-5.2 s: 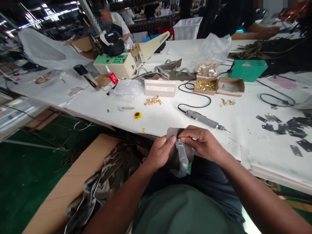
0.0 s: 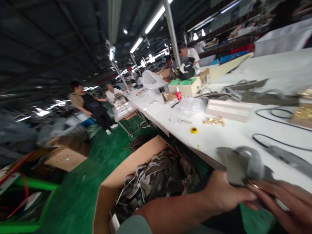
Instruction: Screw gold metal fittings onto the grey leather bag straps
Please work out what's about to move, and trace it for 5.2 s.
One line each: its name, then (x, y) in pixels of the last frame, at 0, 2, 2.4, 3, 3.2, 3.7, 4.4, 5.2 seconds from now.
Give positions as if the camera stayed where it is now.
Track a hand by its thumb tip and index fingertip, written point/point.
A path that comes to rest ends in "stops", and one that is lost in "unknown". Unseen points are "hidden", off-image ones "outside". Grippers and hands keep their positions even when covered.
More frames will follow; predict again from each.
grey leather bag panel with handle: (242, 169) (240, 165) (243, 168) (245, 163) (247, 163) (285, 185) hidden hidden
left hand: (264, 201)/(252, 189) (258, 200)/(256, 194) (264, 199)/(258, 194) (268, 188)/(264, 186) (269, 186)/(264, 184) (307, 211)/(288, 201) (255, 152)/(250, 152) (250, 163)/(253, 165)

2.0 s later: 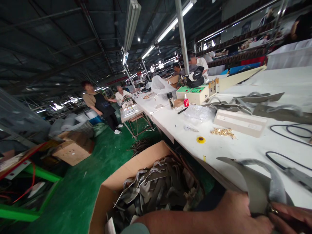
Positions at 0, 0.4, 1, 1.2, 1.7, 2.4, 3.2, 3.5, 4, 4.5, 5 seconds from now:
grey leather bag panel with handle: (257, 187) (261, 192) (265, 186) (268, 187) outside hidden hidden hidden hidden hidden hidden
left hand: (280, 233)/(279, 225) (289, 233)/(281, 226) (294, 222)/(289, 218) (297, 220)/(289, 216) outside (276, 175)/(270, 174) (269, 186)/(274, 190) (274, 194)/(278, 196) (272, 188)/(277, 190) (229, 172)/(232, 174) (188, 130)/(185, 122)

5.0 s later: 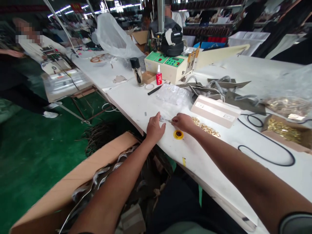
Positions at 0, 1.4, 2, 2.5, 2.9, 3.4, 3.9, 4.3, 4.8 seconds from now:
small pointed metal tool: (169, 121) (250, 129) (209, 138) (208, 139) (209, 140) (205, 141) (189, 137) (190, 137) (194, 137)
left hand: (163, 124)/(160, 113) (217, 136)/(216, 135) (208, 145)/(206, 142) (210, 145)/(204, 142) (207, 146)/(202, 142) (199, 149)/(198, 148) (185, 149)/(186, 149) (185, 148)/(185, 148) (182, 146)/(183, 146)
right hand: (173, 123)/(173, 123) (252, 132)/(243, 136) (212, 142)/(208, 142) (208, 145)/(208, 144) (210, 144)/(205, 143) (207, 145)/(203, 143) (186, 136)/(185, 136) (186, 137)/(185, 137) (190, 136)/(189, 135)

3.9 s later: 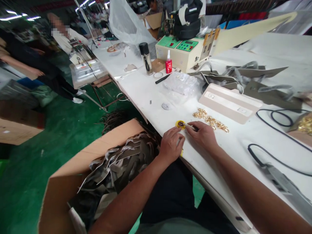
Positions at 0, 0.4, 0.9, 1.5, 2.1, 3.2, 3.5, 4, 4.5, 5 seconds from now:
small pointed metal tool: (191, 127) (191, 128) (194, 127) (198, 122) (196, 126) (230, 114) (236, 113) (229, 115) (205, 123) (204, 126)
small gold ring fitting: hidden hidden hidden (184, 128) (184, 129) (172, 122) (170, 121) stops
left hand: (184, 139)/(185, 139) (184, 138)/(184, 138) (181, 136)/(182, 136) (183, 130)/(182, 128) (184, 130)/(183, 129) (181, 125)/(179, 119) (216, 132)/(213, 128) (213, 130)/(213, 130) (194, 132)/(189, 129) (194, 132)/(189, 131)
right hand: (187, 126)/(187, 126) (187, 127)/(186, 128) (191, 127)/(190, 126) (201, 121)/(200, 121) (198, 122)/(198, 125) (233, 111)/(232, 114) (239, 110)/(237, 114) (233, 111)/(231, 114) (208, 119)/(207, 121) (205, 123)/(205, 125)

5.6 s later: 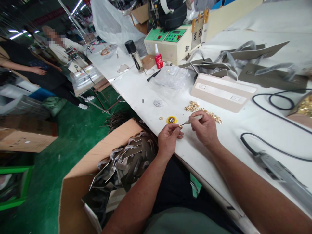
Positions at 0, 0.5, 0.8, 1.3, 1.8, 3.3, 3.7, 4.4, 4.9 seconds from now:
small pointed metal tool: (191, 120) (199, 116) (216, 107) (225, 105) (194, 112) (185, 120) (186, 121) (185, 117) (183, 119)
small gold ring fitting: (179, 126) (187, 132) (191, 138) stops
small gold ring fitting: hidden hidden hidden hidden (184, 126) (175, 130) stops
left hand: (181, 128)/(178, 127) (185, 133)/(185, 132) (188, 136)/(190, 134) (202, 114)/(201, 114) (185, 126)/(184, 124) (176, 132)/(178, 129) stops
right hand: (191, 118)/(191, 121) (199, 110)/(200, 115) (220, 102)/(221, 106) (229, 99)/(230, 104) (195, 111)/(193, 111) (182, 121)/(181, 121) (185, 121)/(183, 121) (182, 118)/(181, 116) (181, 119)/(180, 119)

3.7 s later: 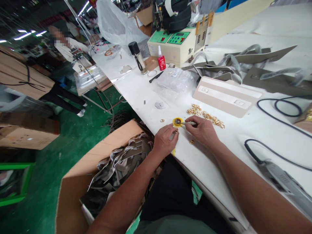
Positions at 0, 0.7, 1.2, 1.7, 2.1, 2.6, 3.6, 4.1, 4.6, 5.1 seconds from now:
small pointed metal tool: (188, 124) (187, 121) (185, 123) (193, 119) (188, 121) stops
small gold ring fitting: (175, 132) (176, 132) (177, 131) (176, 128) (177, 124) (175, 126) (177, 126) stops
left hand: (176, 133)/(179, 130) (178, 133)/(180, 130) (178, 133)/(180, 130) (178, 130)/(177, 126) (176, 127)/(177, 123) (176, 127)/(176, 123) (177, 126)/(176, 125) stops
right hand: (187, 125)/(185, 125) (184, 121)/(183, 119) (183, 122)/(181, 122) (189, 119)/(190, 117) (191, 117)/(190, 119) (190, 118)/(189, 120) (190, 117)/(190, 119) (191, 117)/(190, 120) (191, 117)/(190, 120) (188, 119)/(189, 121)

